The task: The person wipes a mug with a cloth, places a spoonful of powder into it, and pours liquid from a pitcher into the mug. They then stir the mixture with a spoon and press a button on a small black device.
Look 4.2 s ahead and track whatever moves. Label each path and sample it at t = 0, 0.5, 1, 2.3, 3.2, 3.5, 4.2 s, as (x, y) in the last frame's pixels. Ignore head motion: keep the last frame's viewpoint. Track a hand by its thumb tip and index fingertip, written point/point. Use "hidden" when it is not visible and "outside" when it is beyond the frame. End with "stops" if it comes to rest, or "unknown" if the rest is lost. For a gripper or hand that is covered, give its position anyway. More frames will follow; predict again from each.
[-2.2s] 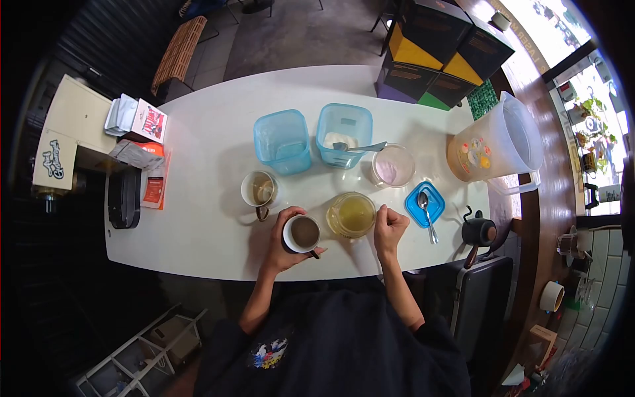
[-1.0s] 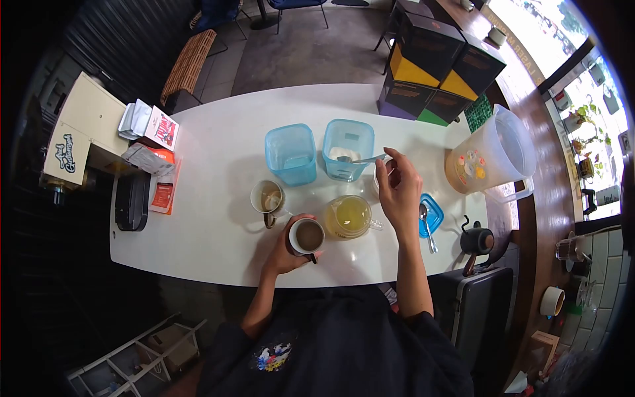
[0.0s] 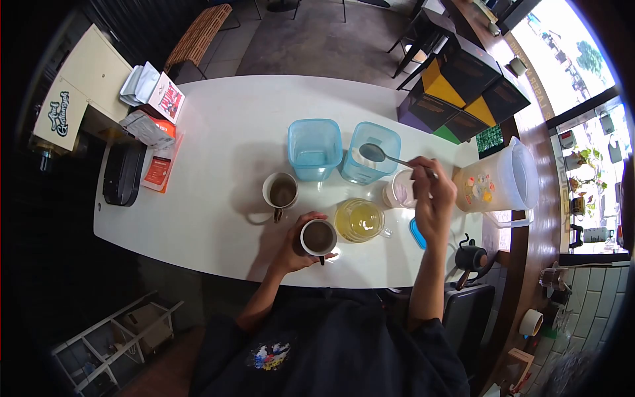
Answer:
long metal spoon: (395, 160) (414, 167) (431, 173) (430, 202) (426, 201) (432, 202) (433, 212)
right hand: (420, 168)/(411, 163) (444, 186)/(434, 178) (477, 199)/(467, 184) (453, 201)/(445, 203) (454, 201)/(444, 202) (461, 206)/(450, 206) (481, 222)/(468, 218)

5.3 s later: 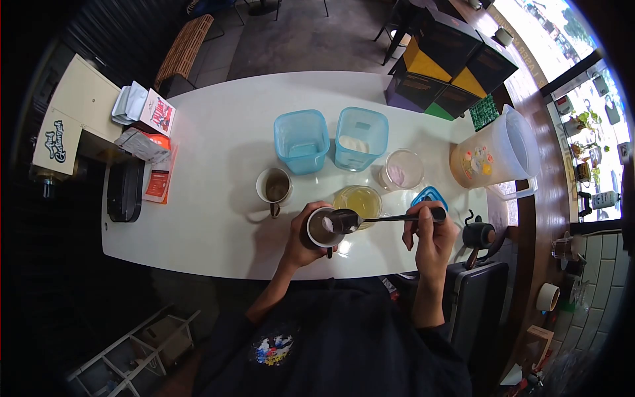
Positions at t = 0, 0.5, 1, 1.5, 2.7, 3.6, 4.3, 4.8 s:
dark mug with white interior: (321, 229) (323, 230) (323, 230) (322, 230) (323, 230) (322, 228) (332, 244) (398, 253)
long metal spoon: (382, 219) (380, 219) (381, 220) (382, 221) (391, 220) (441, 192) (422, 180) (421, 180)
left hand: (336, 243)/(331, 207) (338, 244)/(331, 209) (341, 243)/(330, 208) (341, 244)/(330, 209) (340, 245)/(331, 211) (340, 245)/(329, 207) (346, 261)/(346, 225) (403, 273)/(413, 241)

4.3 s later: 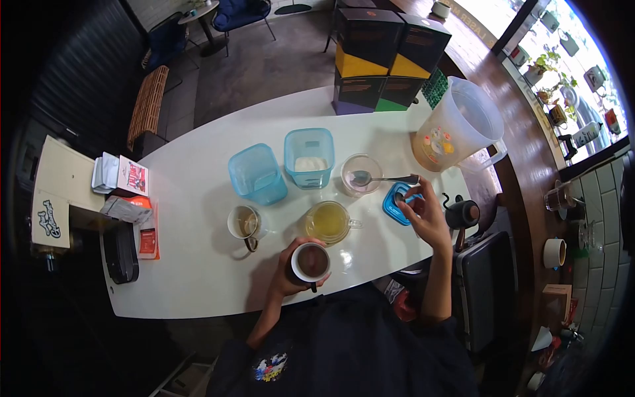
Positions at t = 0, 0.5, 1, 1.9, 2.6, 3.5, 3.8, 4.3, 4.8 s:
dark mug with white interior: (310, 263) (378, 256) (387, 243) stops
small black gooseneck kettle: (461, 213) (461, 213) (463, 216) (452, 225) (451, 224) (449, 223) (448, 222) (453, 222) (458, 224)
left hand: (328, 276)/(317, 243) (388, 273)/(389, 241) (399, 261)/(395, 225) (393, 258)/(396, 222) (395, 256)/(396, 223) unknown
right hand: (401, 202)/(406, 183) (453, 230)/(483, 209) (456, 237)/(482, 214) (448, 259)/(464, 221) (447, 259)/(462, 221) (445, 260)/(457, 220) (446, 260)/(456, 220) (451, 255)/(463, 219) (455, 257)/(469, 221)

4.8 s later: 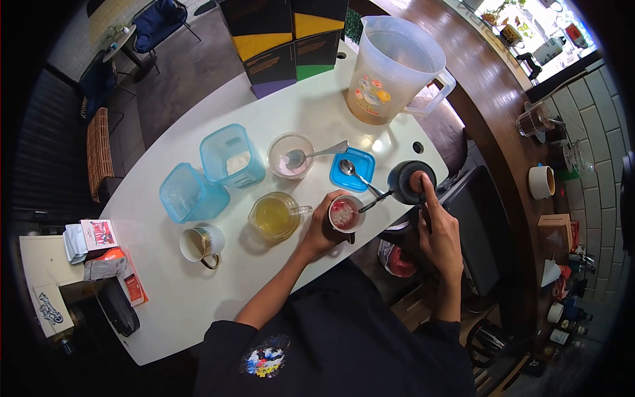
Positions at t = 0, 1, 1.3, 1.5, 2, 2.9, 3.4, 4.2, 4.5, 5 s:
small black gooseneck kettle: (412, 183) (412, 186) (413, 185) (413, 184) (414, 182) (407, 174) (411, 179) (423, 189) (422, 186) (416, 186)
right hand: (423, 217)/(426, 174) (426, 224)/(429, 177) (427, 224)/(430, 176) (428, 223)/(430, 174) (429, 219)/(430, 173) (421, 211)/(424, 166) (426, 217)/(427, 171) (435, 224)/(440, 181) (434, 222)/(439, 178) (430, 223)/(432, 177)

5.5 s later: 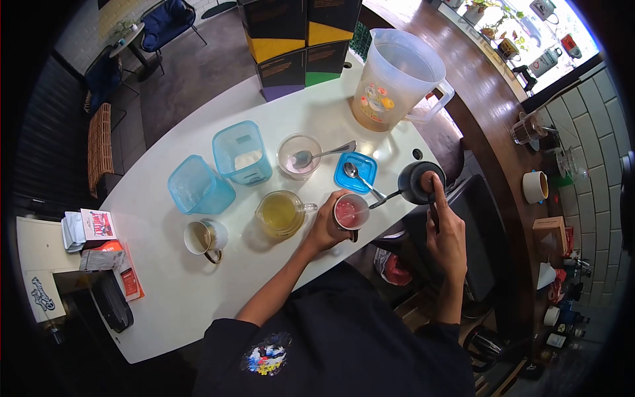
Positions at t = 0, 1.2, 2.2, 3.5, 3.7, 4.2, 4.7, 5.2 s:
small black gooseneck kettle: (422, 183) (422, 184) (422, 185) (421, 183) (421, 183) (420, 184) (408, 190) (414, 170)
right hand: (435, 224)/(437, 175) (434, 223)/(438, 175) (433, 219)/(437, 175) (435, 221)/(436, 173) (435, 220)/(437, 174) (433, 220)/(435, 175) (423, 220)/(432, 175) (421, 190)/(438, 159)

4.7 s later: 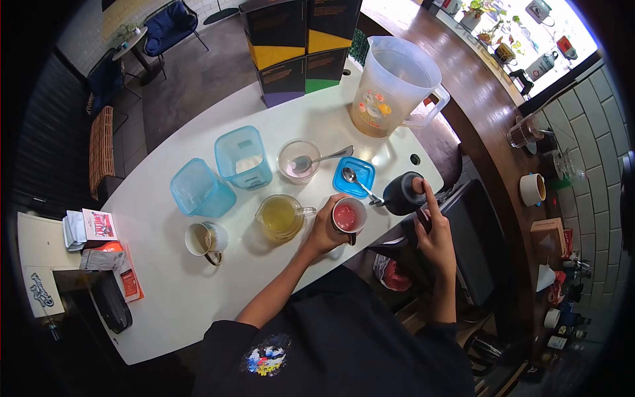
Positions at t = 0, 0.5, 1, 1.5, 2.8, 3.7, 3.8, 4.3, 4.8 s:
small black gooseneck kettle: (405, 194) (412, 175) (410, 167) stops
large translucent plastic pitcher: (394, 86) (394, 86) (394, 86) (394, 86) (414, 71) (452, 226) (441, 233) (415, 232) (408, 234)
right hand: (421, 223)/(429, 179) (419, 194)/(435, 164) (412, 186)/(428, 157) (411, 186)/(428, 157) (468, 83)/(463, 109) (503, 239)/(512, 234) (486, 243)/(488, 247) (443, 246)/(449, 244) (429, 244)/(440, 239)

